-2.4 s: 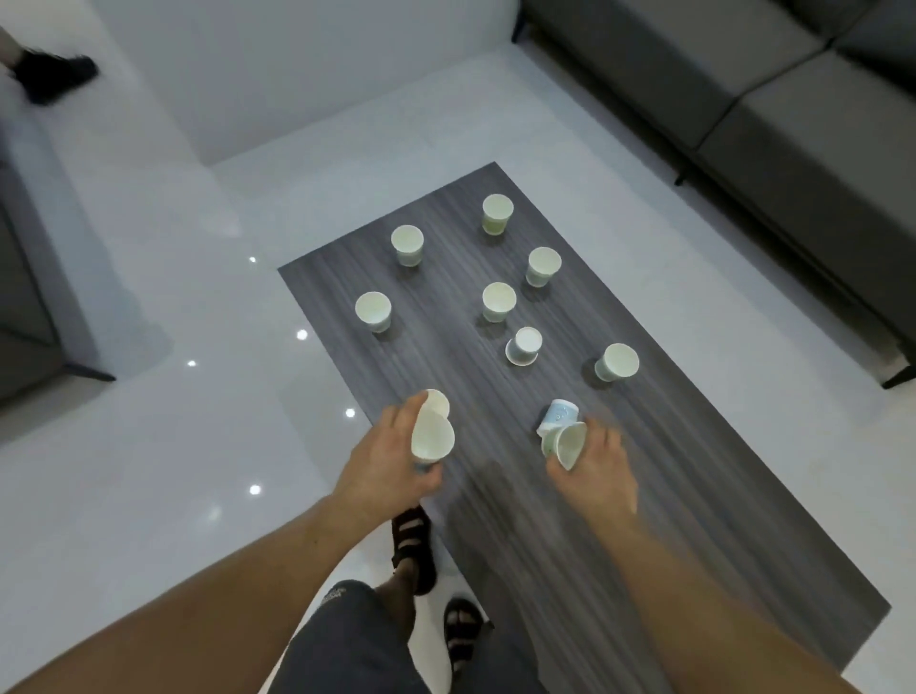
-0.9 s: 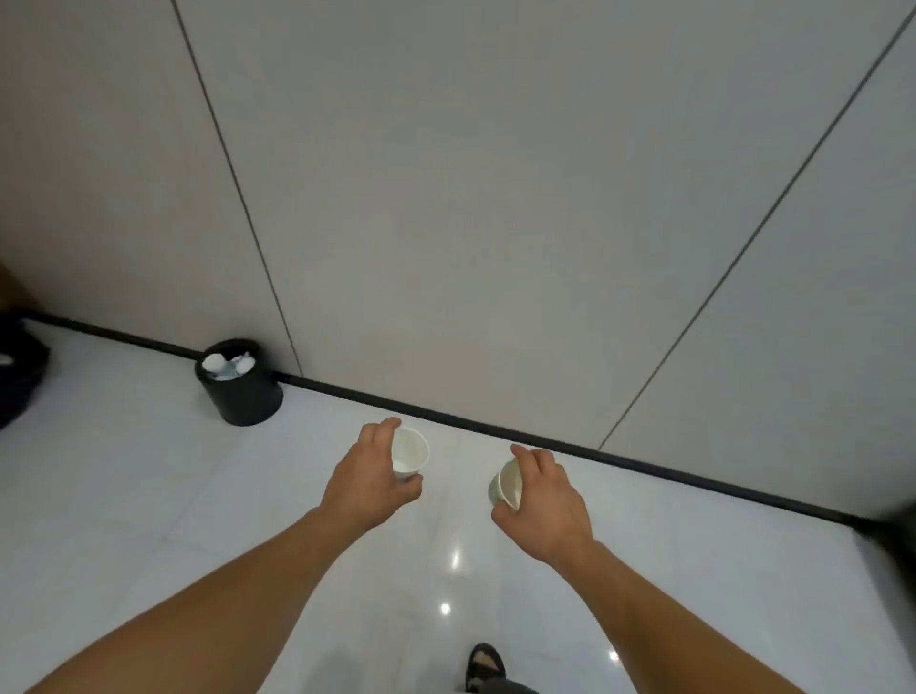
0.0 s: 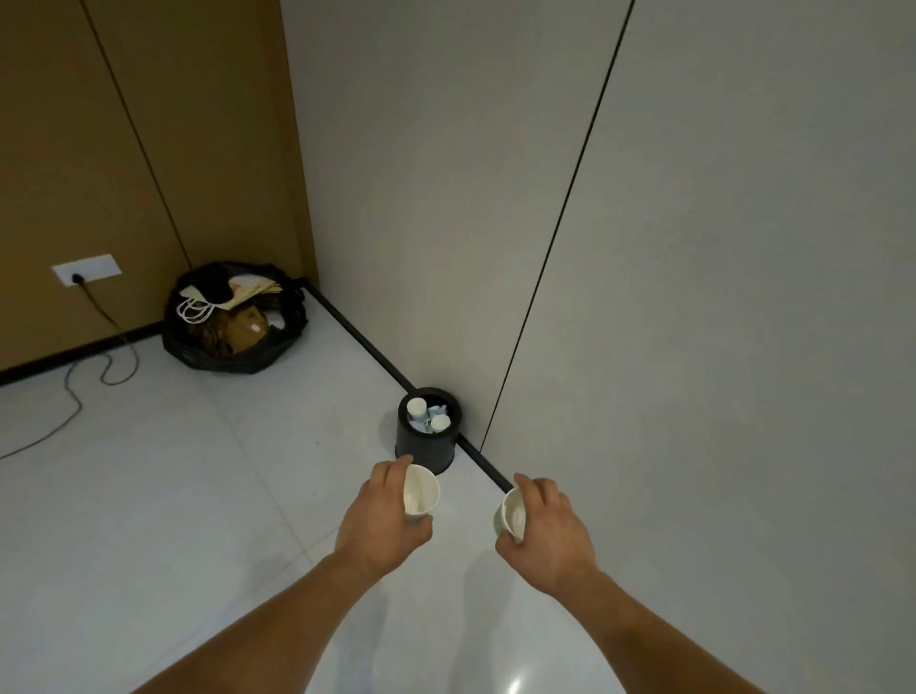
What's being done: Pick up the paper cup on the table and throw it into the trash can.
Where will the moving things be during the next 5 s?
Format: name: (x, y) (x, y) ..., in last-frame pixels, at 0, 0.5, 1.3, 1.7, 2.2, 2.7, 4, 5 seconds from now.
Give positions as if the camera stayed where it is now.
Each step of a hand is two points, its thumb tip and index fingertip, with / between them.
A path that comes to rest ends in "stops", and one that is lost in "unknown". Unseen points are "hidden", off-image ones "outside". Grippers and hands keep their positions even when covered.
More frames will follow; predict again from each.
white and blue paper cup: (419, 491) (382, 361) (403, 340) (422, 398) (421, 398) (421, 398) hidden hidden
white and blue paper cup: (511, 515) (442, 379) (433, 366) (439, 409) (434, 419) (434, 419) hidden hidden
left hand: (433, 516)/(406, 453) (392, 380)/(372, 338) (406, 352)/(408, 329) (421, 409)/(428, 388) (426, 421)/(427, 396) (420, 415)/(424, 390) (460, 452)/(516, 432) unknown
right hand: (500, 531)/(517, 470) (434, 389)/(448, 355) (422, 367)/(446, 358) (430, 411)/(452, 401) (425, 423)/(443, 410) (426, 425)/(445, 406) (424, 504)/(463, 561) unknown

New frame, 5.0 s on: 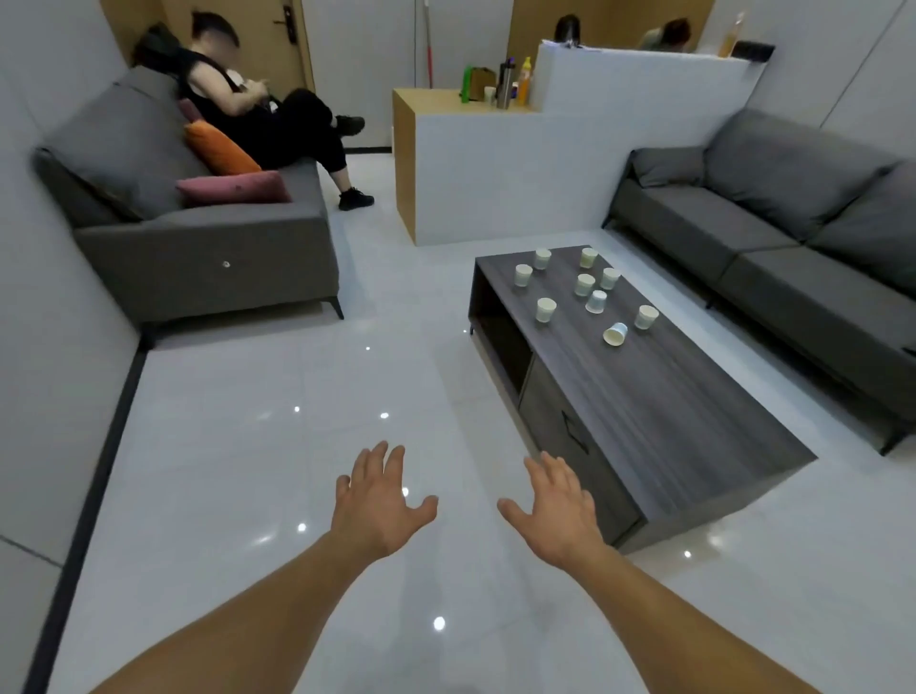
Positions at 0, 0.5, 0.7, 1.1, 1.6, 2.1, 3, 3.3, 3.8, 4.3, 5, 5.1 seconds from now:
blue patterned paper cup: (615, 333) (615, 333) (615, 333) (615, 333) (615, 333) (615, 333) (612, 308) (601, 303) (581, 286) (519, 265) (415, 299) (414, 324)
white and blue paper cup: (646, 318) (646, 318) (646, 318) (646, 318) (646, 318) (646, 318) (646, 318) (643, 316) (616, 322) (561, 288) (446, 279) (438, 296)
left hand: (434, 491)/(394, 440) (518, 344)/(493, 312) (540, 313)/(517, 287) (552, 273)/(539, 257) (572, 254)/(570, 244) (594, 281)/(595, 272) (610, 298)/(620, 294) (602, 296)/(611, 282) (584, 280)/(584, 269) (525, 266)/(518, 242) (436, 295)/(402, 285) (437, 317)/(400, 310)
right hand: (502, 495)/(531, 453) (560, 362)/(583, 347) (582, 325)/(602, 312) (585, 285)/(606, 281) (605, 284)/(628, 291) (610, 313)/(628, 321) (619, 281)/(616, 296) (634, 310)/(651, 300) (613, 310)/(624, 308) (560, 280)/(564, 272) (454, 278)/(431, 262) (447, 294)/(421, 279)

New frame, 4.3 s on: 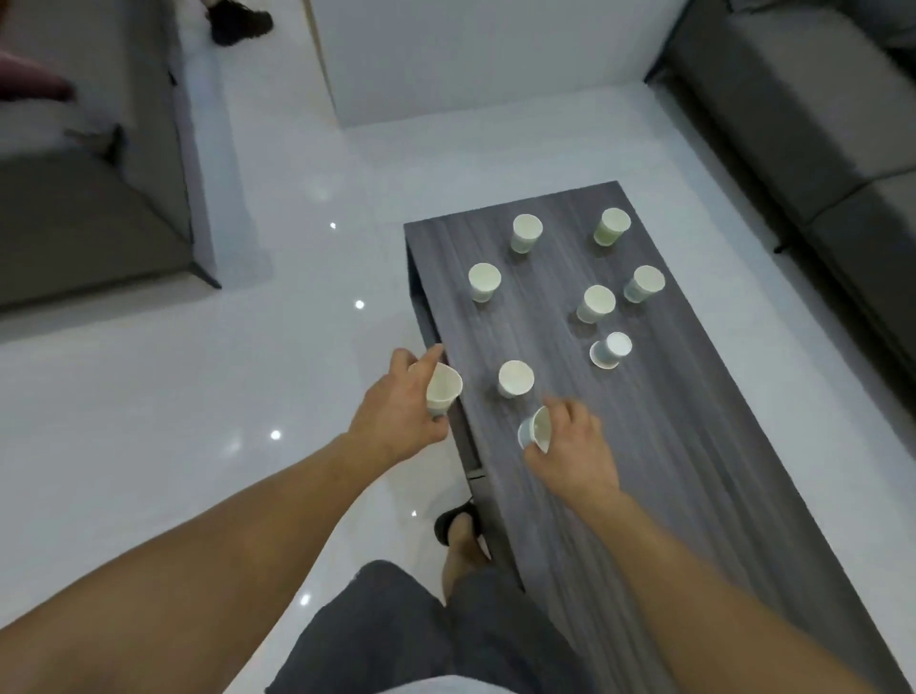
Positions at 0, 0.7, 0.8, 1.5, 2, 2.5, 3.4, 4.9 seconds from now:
blue patterned paper cup: (442, 389) outside outside hidden hidden hidden hidden hidden
white and blue paper cup: (535, 429) (144, 667) outside hidden hidden hidden hidden hidden
left hand: (449, 421)/(438, 345) outside outside unknown
right hand: (532, 441)/(547, 400) (156, 693)/(78, 635) outside unknown

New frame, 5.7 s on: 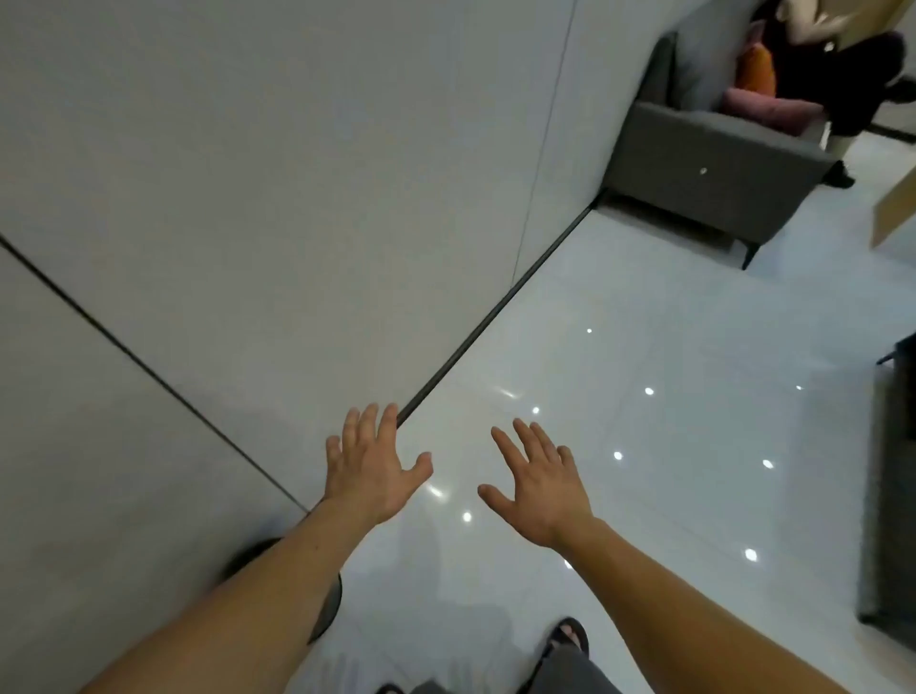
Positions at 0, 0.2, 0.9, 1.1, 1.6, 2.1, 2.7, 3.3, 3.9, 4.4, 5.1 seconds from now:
left hand: (426, 450)/(388, 401) (555, 414)/(520, 361) (871, 349)/(851, 306) outside/(915, 283) outside outside outside outside outside outside outside
right hand: (481, 482)/(498, 425) (613, 448)/(633, 398) outside outside outside outside outside outside outside outside outside

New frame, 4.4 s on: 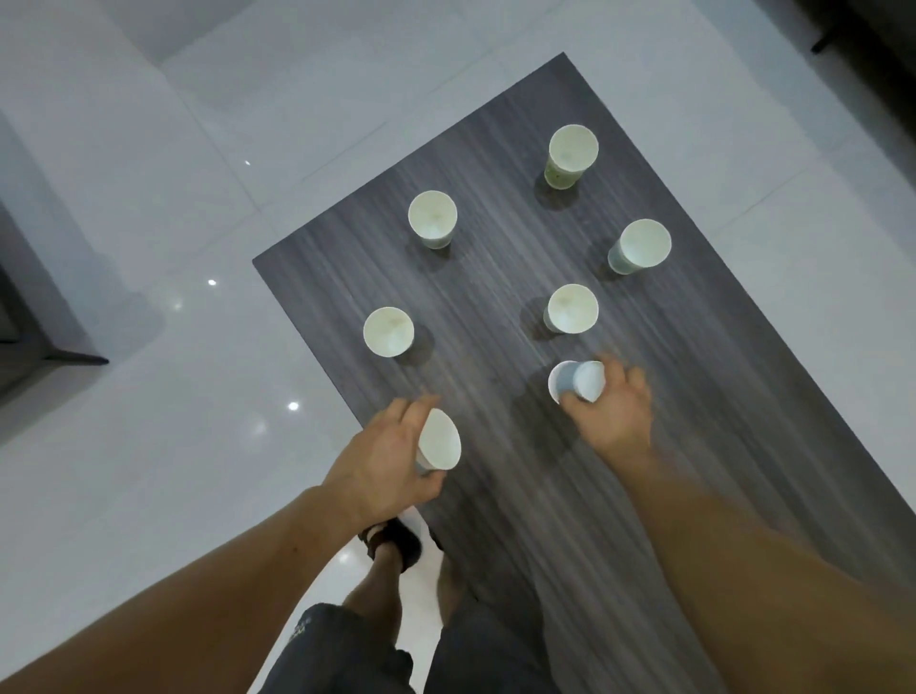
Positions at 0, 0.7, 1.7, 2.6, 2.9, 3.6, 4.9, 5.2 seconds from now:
white and blue paper cup: (438, 441) outside hidden hidden hidden hidden outside outside
blue patterned paper cup: (577, 382) (215, 625) outside hidden hidden outside outside outside
left hand: (448, 473)/(439, 393) outside outside unknown
right hand: (564, 398)/(597, 360) (206, 664)/(216, 575) outside unknown

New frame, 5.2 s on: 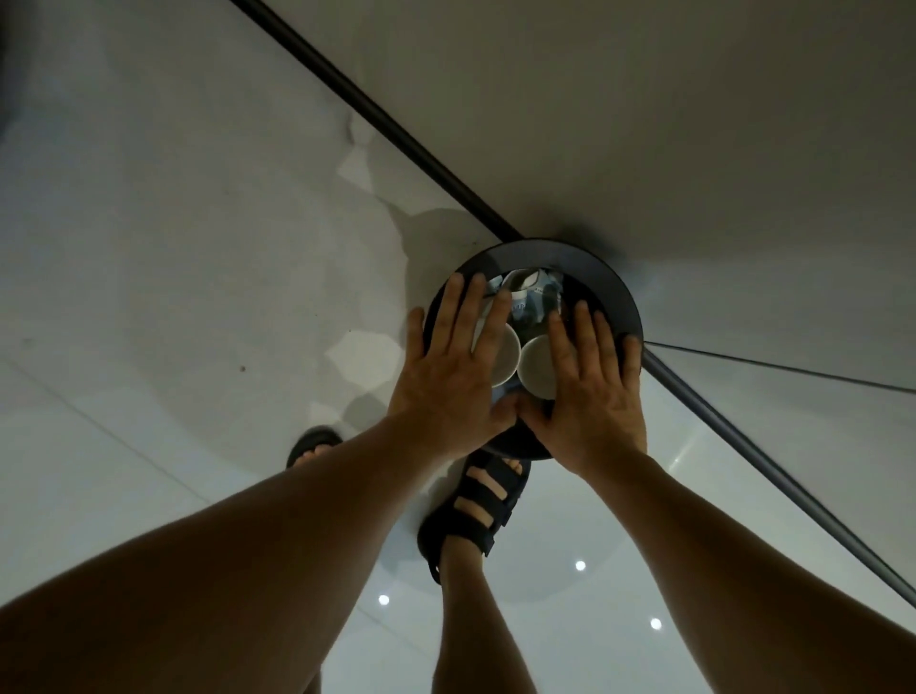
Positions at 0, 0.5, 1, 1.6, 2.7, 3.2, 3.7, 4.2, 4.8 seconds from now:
left hand: (534, 390)/(496, 291) (572, 477)/(559, 206) unknown
right hand: (515, 386)/(558, 312) (619, 490)/(766, 358) unknown

